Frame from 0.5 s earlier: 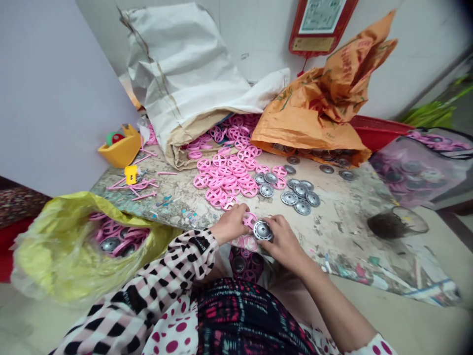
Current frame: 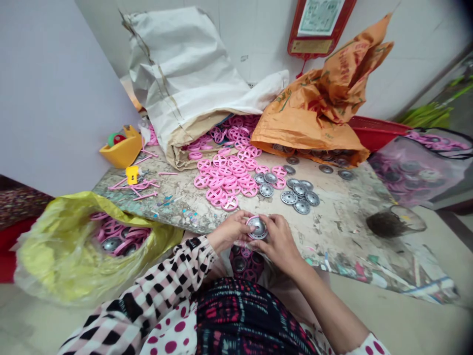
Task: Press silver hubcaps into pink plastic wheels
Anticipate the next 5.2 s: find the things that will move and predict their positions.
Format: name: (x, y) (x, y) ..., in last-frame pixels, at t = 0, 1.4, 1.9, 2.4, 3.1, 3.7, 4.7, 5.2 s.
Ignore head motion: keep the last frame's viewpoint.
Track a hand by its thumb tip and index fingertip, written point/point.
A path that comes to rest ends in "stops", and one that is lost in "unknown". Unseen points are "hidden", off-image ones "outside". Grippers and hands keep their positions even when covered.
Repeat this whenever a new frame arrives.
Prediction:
pink plastic wheel: (253, 226) (257, 261) hidden hidden hidden hidden hidden hidden
silver hubcap: (256, 228) (257, 262) hidden hidden hidden hidden hidden hidden
pink plastic wheel: (230, 204) (230, 204) (242, 214) (246, 220) (259, 222) hidden hidden hidden
silver hubcap: (289, 197) (289, 197) (287, 197) (290, 204) (259, 227) hidden hidden hidden
pink plastic wheel: hidden hidden hidden hidden (214, 195) (215, 196) (252, 225) (252, 225)
silver hubcap: (302, 207) (302, 207) (302, 207) (302, 207) (302, 207) (302, 207) (259, 219) (252, 227)
left hand: (258, 230)/(253, 218) (239, 220)/(241, 215) (239, 221)/(238, 221) (245, 224)/(242, 212) (262, 222)/(259, 220) (217, 204)/(219, 200) (249, 229)/(248, 220) (250, 233)/(247, 222)
right hand: (253, 239)/(258, 216) (256, 253)/(253, 248) (291, 201)/(289, 195) (289, 203)/(291, 196) (262, 224)/(263, 217) (264, 242)/(261, 235) (263, 215)/(263, 213) (255, 225)/(256, 217)

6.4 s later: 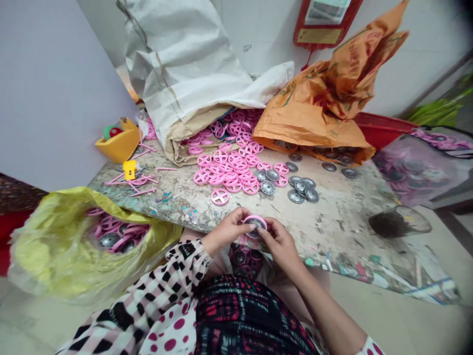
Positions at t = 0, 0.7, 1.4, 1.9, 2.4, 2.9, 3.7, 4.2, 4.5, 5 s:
pink plastic wheel: (254, 224) (257, 258) hidden hidden hidden hidden hidden hidden hidden hidden
silver hubcap: (254, 228) (256, 259) hidden hidden hidden hidden hidden hidden hidden hidden
pink plastic wheel: (220, 196) (220, 196) (233, 210) (240, 220) (254, 224) (255, 233) hidden hidden hidden hidden
silver hubcap: (296, 196) (296, 196) (287, 206) (291, 217) (255, 228) (255, 237) hidden hidden hidden hidden
silver hubcap: hidden hidden hidden hidden hidden (267, 187) (267, 187) (267, 187) (267, 186) (268, 202)
silver hubcap: hidden hidden hidden hidden hidden hidden hidden (261, 175) (261, 175) (263, 186)
left hand: (257, 227)/(251, 219) (246, 227)/(245, 222) (234, 216)/(232, 203) (242, 220)/(240, 208) (259, 220)/(254, 219) (257, 221)/(252, 217) (236, 186)/(236, 175) (235, 200)/(238, 194) (231, 203)/(236, 196) (229, 204)/(235, 196)
right hand: (260, 229)/(258, 222) (258, 249)/(252, 245) (285, 210)/(285, 204) (289, 211)/(293, 209) (260, 223)/(265, 218) (257, 230)/(255, 228) (257, 236)/(255, 232) (257, 236)/(254, 232) (266, 193)/(265, 187) (261, 193)/(264, 183)

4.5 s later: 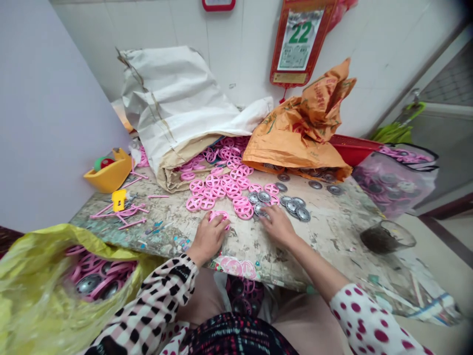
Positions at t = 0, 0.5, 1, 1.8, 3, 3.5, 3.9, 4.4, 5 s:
pink plastic wheel: (273, 197) (271, 201) (278, 207) (272, 226) (272, 226) (272, 226) (272, 226) (272, 226) (265, 224)
silver hubcap: (260, 210) (263, 227) (267, 248) stops
pink plastic wheel: hidden (271, 189) (271, 189) (271, 189) (271, 189) (285, 201) (299, 210) (277, 210) (273, 227)
silver hubcap: (254, 198) (257, 210) stops
silver hubcap: hidden hidden hidden hidden hidden (306, 191) (311, 199) (319, 211) (319, 211)
silver hubcap: hidden hidden hidden hidden hidden (290, 190) (295, 197) (304, 209) (304, 209)
left hand: (226, 230)/(231, 222) (224, 231)/(230, 222) (224, 232)/(230, 222) (223, 231)/(229, 221) (225, 229)/(227, 215) (225, 229)/(227, 217) (222, 226)/(220, 213) (221, 227)/(220, 215) (233, 238)/(232, 224)
right hand: (260, 216)/(259, 210) (256, 217)/(257, 206) (280, 201)/(281, 200) (279, 217)/(279, 209) (279, 176)/(282, 174) (288, 197)/(288, 190) (302, 212)/(300, 203) (278, 211)/(284, 204) (263, 233)/(267, 213)

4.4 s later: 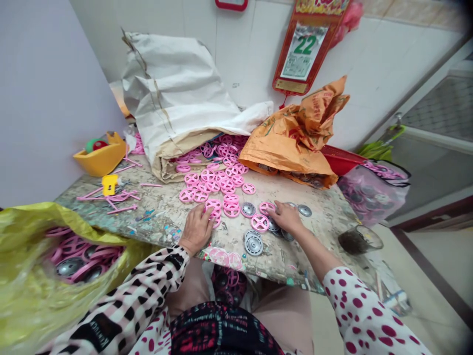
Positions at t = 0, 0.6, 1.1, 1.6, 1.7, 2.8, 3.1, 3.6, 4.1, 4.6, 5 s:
pink plastic wheel: (260, 222) (255, 219) (232, 242) (236, 245) (237, 247) hidden hidden hidden hidden hidden hidden
silver hubcap: (253, 246) (253, 246) (252, 243) (245, 244) (239, 250) hidden hidden hidden hidden hidden hidden
pink plastic wheel: hidden hidden (213, 221) (213, 221) (213, 221) (213, 221) (213, 220) (223, 237) (234, 244) (242, 252) (240, 257)
silver hubcap: (252, 239) hidden hidden hidden hidden (252, 239) (252, 239) (254, 240) (248, 241) (241, 253) (240, 259)
pink plastic wheel: (267, 208) (262, 222) stops
left hand: (213, 219)/(213, 208) (224, 230)/(225, 217) (229, 241)/(228, 237) (235, 245)/(234, 242) (238, 248)/(236, 244) (209, 232)/(214, 229) (212, 229)/(212, 228) (224, 243)/(221, 229) (237, 251)/(234, 241) (246, 249)/(241, 248) (244, 255)/(240, 254)
right hand: (268, 209)/(274, 203) (253, 227)/(258, 209) (250, 253)/(252, 240) (253, 240)/(248, 238) (246, 244)/(243, 242) (254, 249)/(256, 242) (250, 241)/(260, 235) (254, 240)/(260, 231) (255, 243)/(257, 238) (245, 251)/(246, 243) (243, 256)/(245, 250)

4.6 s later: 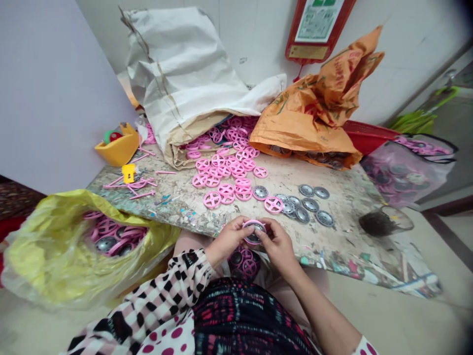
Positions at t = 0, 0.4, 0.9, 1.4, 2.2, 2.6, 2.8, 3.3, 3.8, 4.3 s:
silver hubcap: (253, 233) (252, 238) (256, 243) hidden hidden hidden hidden hidden hidden hidden
pink plastic wheel: (211, 200) (211, 200) (211, 200) (211, 198) (210, 202) (238, 215) (247, 218) (255, 228) (253, 259) hidden
silver hubcap: (290, 210) (290, 210) (290, 210) (290, 210) (285, 209) (282, 208) (260, 214) (255, 232) hidden hidden
pink plastic wheel: (273, 204) (273, 204) (273, 204) (273, 204) (273, 204) (273, 204) (273, 204) (273, 204) (273, 204) (251, 227)
left hand: (257, 228)/(253, 228) (256, 233)/(252, 233) (258, 233)/(256, 236) (218, 210)/(219, 207) (213, 199)/(210, 199) (233, 214)/(235, 212) (244, 218)/(244, 215) (257, 226)/(253, 225) (244, 225)/(243, 221) (249, 232)/(255, 225)
right hand: (257, 231)/(258, 223) (255, 235)/(257, 229) (257, 234)/(259, 233) (255, 257)/(252, 251) (276, 213)/(275, 207) (283, 205)/(284, 201) (268, 213)/(268, 209) (257, 227)/(256, 222) (258, 245)/(256, 239) (254, 228)/(250, 229)

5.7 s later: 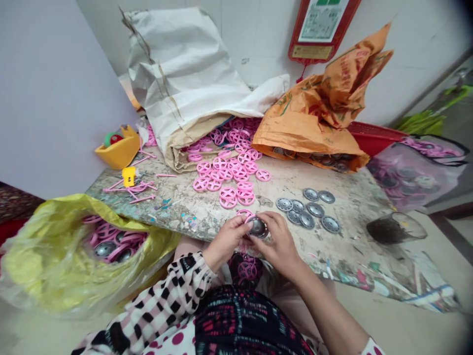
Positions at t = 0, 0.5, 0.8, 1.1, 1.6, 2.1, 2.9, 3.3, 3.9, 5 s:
pink plastic wheel: (251, 225) (260, 238) (256, 274) hidden hidden hidden hidden hidden hidden hidden
silver hubcap: (258, 227) (260, 244) hidden hidden hidden hidden hidden hidden hidden hidden
pink plastic wheel: (245, 215) (245, 215) (246, 219) (246, 219) (250, 222) (258, 228) (260, 253) hidden hidden hidden
silver hubcap: (285, 204) (285, 204) (285, 204) (285, 204) (275, 204) (257, 230) (259, 257) hidden hidden hidden
pink plastic wheel: hidden hidden hidden hidden (229, 199) (229, 199) (229, 199) (230, 199) (245, 218) (264, 237)
silver hubcap: (307, 220) (307, 220) (307, 220) (307, 220) (307, 220) (307, 220) (307, 220) (307, 220) (306, 220) (263, 241)
left hand: (256, 224)/(256, 222) (261, 237)/(259, 235) (245, 229)/(248, 225) (242, 221)/(243, 209) (251, 224)/(247, 214) (260, 226)/(254, 223) (258, 249)/(256, 239) (223, 201)/(225, 195) (239, 221)/(240, 220) (269, 233)/(263, 233)
right hand: (254, 234)/(256, 214) (263, 237)/(261, 235) (258, 272)/(253, 265) (283, 217)/(281, 215) (279, 205)/(275, 203) (262, 225)/(263, 218) (264, 251)/(260, 246) (270, 259)/(265, 253) (305, 221)/(307, 215) (266, 238)/(268, 230)

